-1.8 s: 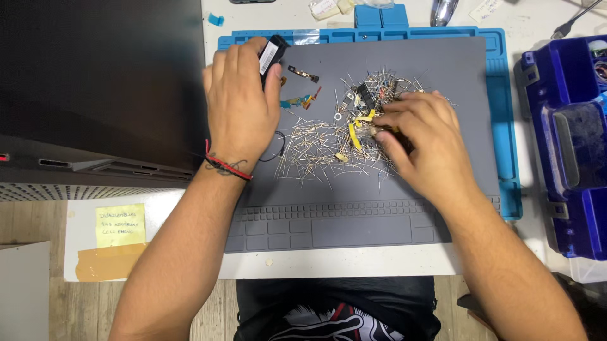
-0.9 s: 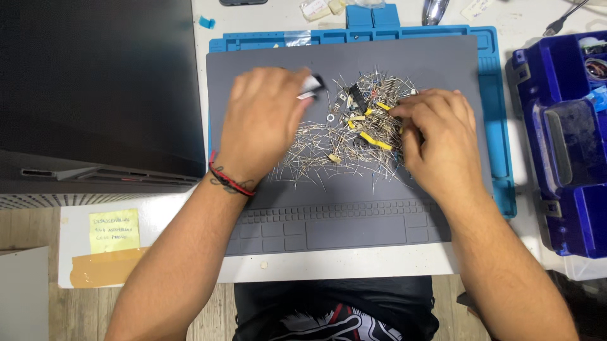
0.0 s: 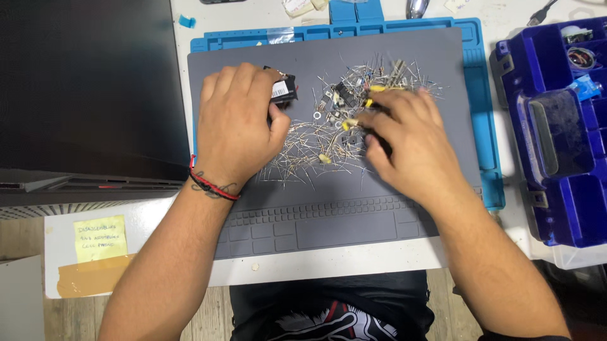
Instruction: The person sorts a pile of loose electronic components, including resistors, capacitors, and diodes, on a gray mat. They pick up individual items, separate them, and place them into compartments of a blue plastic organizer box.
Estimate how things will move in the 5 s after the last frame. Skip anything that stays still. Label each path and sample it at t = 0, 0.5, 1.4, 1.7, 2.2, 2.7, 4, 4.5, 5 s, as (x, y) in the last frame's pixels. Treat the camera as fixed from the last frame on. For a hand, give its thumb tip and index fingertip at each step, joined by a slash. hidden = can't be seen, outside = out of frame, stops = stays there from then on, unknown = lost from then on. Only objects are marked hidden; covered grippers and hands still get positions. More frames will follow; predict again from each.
black battery with white label: (281, 90) (276, 118) hidden hidden (261, 123) stops
wide black flex cable: (343, 94) (343, 94) (343, 94) (343, 94) (347, 78) (355, 90) (317, 108) (338, 119) (322, 118)
yellow-taped resistor strip: (386, 95) (394, 96) hidden hidden hidden (408, 96) (408, 107) stops
small yellow and black component: (349, 124) (350, 139) stops
small yellow block component: (324, 158) (324, 158) (309, 147) stops
left hand: (272, 108)/(276, 80) (270, 128)/(263, 111) (320, 149)/(305, 143) (294, 104)/(286, 99) (288, 98)/(285, 82) (321, 121)/(310, 89) (317, 117)/(312, 83) (329, 141)/(348, 137) (331, 131)/(331, 106)
right hand: (371, 139)/(359, 120) (349, 149)/(350, 136) (390, 127)/(369, 116) (356, 121)/(356, 89) (353, 103)/(335, 84) (379, 81)/(378, 77) (329, 130)/(328, 101) (346, 118)/(342, 106) (337, 127)/(338, 107)

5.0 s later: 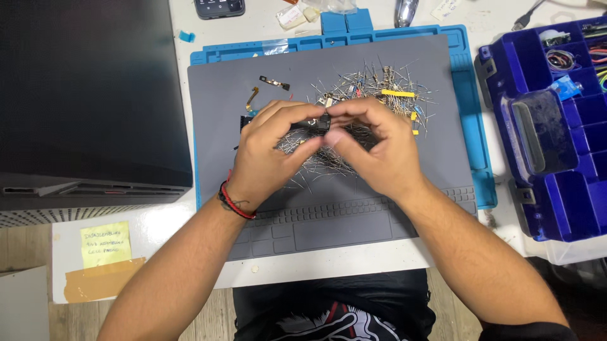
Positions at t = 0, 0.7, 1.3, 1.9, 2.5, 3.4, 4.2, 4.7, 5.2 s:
black battery with white label: (247, 122) (247, 122) (247, 122) (247, 122) (247, 122) (247, 122) (270, 128) (241, 91) hidden
wide black flex cable: (316, 123) (324, 127) (368, 170) (522, 56) hidden hidden (516, 67) stops
left hand: (325, 135)/(323, 111) (324, 130)/(325, 121) (332, 158)/(335, 138) (318, 132)/(316, 126) (306, 123)/(307, 117) (286, 110)/(288, 99) (261, 139)/(264, 123) (235, 105)/(228, 97) (271, 118)/(253, 97)
right hand: (330, 132)/(330, 112) (329, 133)/(334, 118) (375, 172)/(373, 170) (535, 64)/(540, 64) (535, 67)/(542, 60) (534, 67)/(537, 46) (352, 137)/(346, 137) (359, 140)/(355, 136) (358, 143)/(352, 139)

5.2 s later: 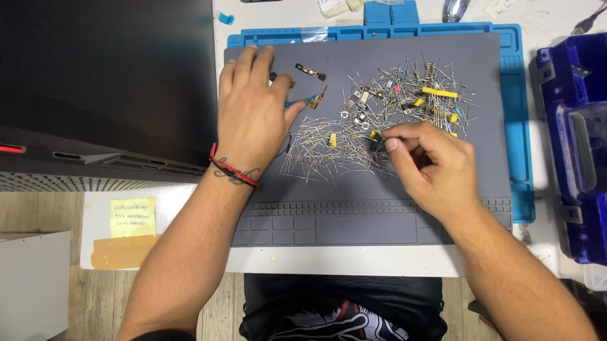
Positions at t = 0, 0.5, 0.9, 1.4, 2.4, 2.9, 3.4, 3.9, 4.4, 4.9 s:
narrow black and copper flex strip: (311, 72) (312, 72) (318, 75) (323, 79) (379, 126) (382, 134) (378, 129) (376, 139) (378, 139) (417, 113)
teal flex cable: (298, 101) (309, 92) (319, 85) (332, 80) (387, 134) (392, 136) (392, 134) (393, 137) (396, 134) (436, 113)
brown flex cable: (290, 82) (304, 79) (314, 77) (320, 79) (375, 133) (378, 130) (377, 135) (374, 137) (373, 138) (421, 112)
left hand: (301, 107)/(286, 84) (303, 79)/(300, 78) (310, 82)/(309, 78) (323, 89)/(326, 76) (364, 134)/(380, 116) (368, 136)/(380, 122) (372, 143)/(382, 124) (364, 148)/(371, 137) (367, 147)/(373, 128) (319, 101)/(305, 98)
right hand: (391, 140)/(386, 136) (390, 142)/(384, 141) (384, 145)/(380, 146) (388, 141)/(385, 133) (385, 141)/(394, 119) (380, 142)/(395, 113) (379, 146)/(382, 124) (375, 147)/(381, 119) (380, 142)/(384, 133) (423, 117)/(432, 115)

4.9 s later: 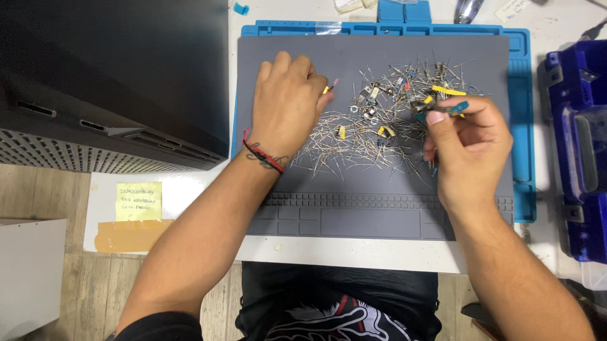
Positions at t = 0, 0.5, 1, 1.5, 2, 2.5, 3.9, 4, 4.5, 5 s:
teal flex cable: (446, 110) (400, 134) (391, 116) (391, 118) (405, 120) (406, 135) (581, 62) (579, 63) (583, 61) hidden
small yellow and orange flex cable: (328, 88) (388, 131) (382, 130) hidden hidden hidden hidden hidden hidden (587, 85)
left hand: (330, 95)/(316, 90) (377, 137)/(384, 129) (377, 132)/(381, 128) (378, 128)/(380, 122) (386, 136)/(388, 127) (395, 152)/(396, 146) (393, 177)/(388, 164) (393, 177)/(389, 165) (392, 173)/(388, 161) (391, 169)/(388, 161)
right hand: (434, 112)/(443, 111) (388, 135)/(391, 130) (393, 131)/(391, 118) (383, 136)/(389, 121) (394, 131)/(396, 133) (403, 145)/(407, 143) (592, 73)/(605, 73) (602, 71)/(600, 77) outside outside

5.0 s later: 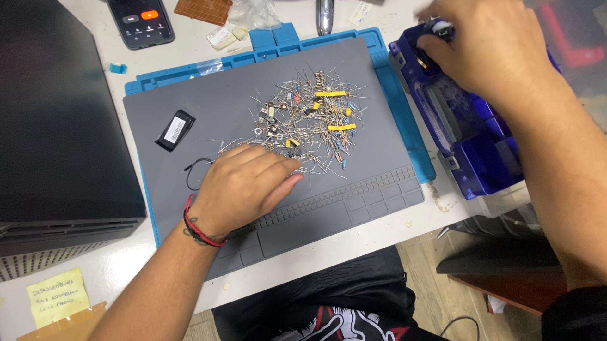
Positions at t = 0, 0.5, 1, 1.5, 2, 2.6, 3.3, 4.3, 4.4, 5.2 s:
black battery with white label: (175, 130) (175, 130) (175, 130) (175, 130) (175, 130) (175, 130) (175, 130) (175, 130) (175, 130) (186, 117)
left hand: (300, 175)/(295, 169) (299, 177)/(293, 171) (297, 174)/(291, 169) (294, 170)/(290, 164) (294, 170)/(290, 164) (293, 171)/(289, 166) (293, 170)/(288, 166) (292, 170)/(288, 168) (292, 170)/(288, 168) (192, 120)/(167, 119)
right hand: (428, 42)/(429, 16) (424, 56)/(427, 55) (428, 49)/(419, 45) (441, 35)/(422, 34) (435, 43)/(418, 37) (431, 43)/(417, 46) (448, 36)/(425, 35) (432, 46)/(430, 41) (429, 47)/(429, 33) unknown

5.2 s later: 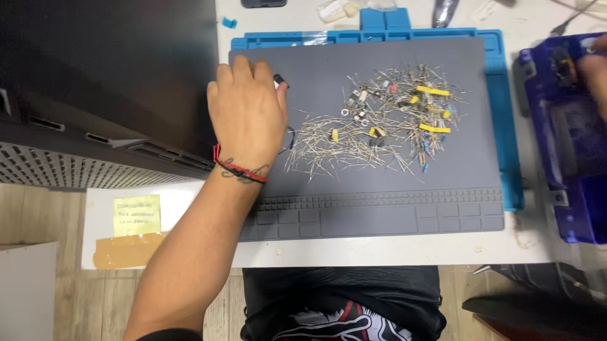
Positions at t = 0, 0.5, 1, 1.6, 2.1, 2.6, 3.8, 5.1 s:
black battery with white label: (278, 82) (306, 87) (392, 163) outside (597, 211) stops
left hand: (284, 88)/(262, 81) (304, 97)/(291, 94) (384, 164)/(386, 167) (380, 160)/(380, 152) (377, 155)/(375, 149) (358, 122)/(355, 103) (341, 114)/(341, 104) (374, 134)/(380, 127)

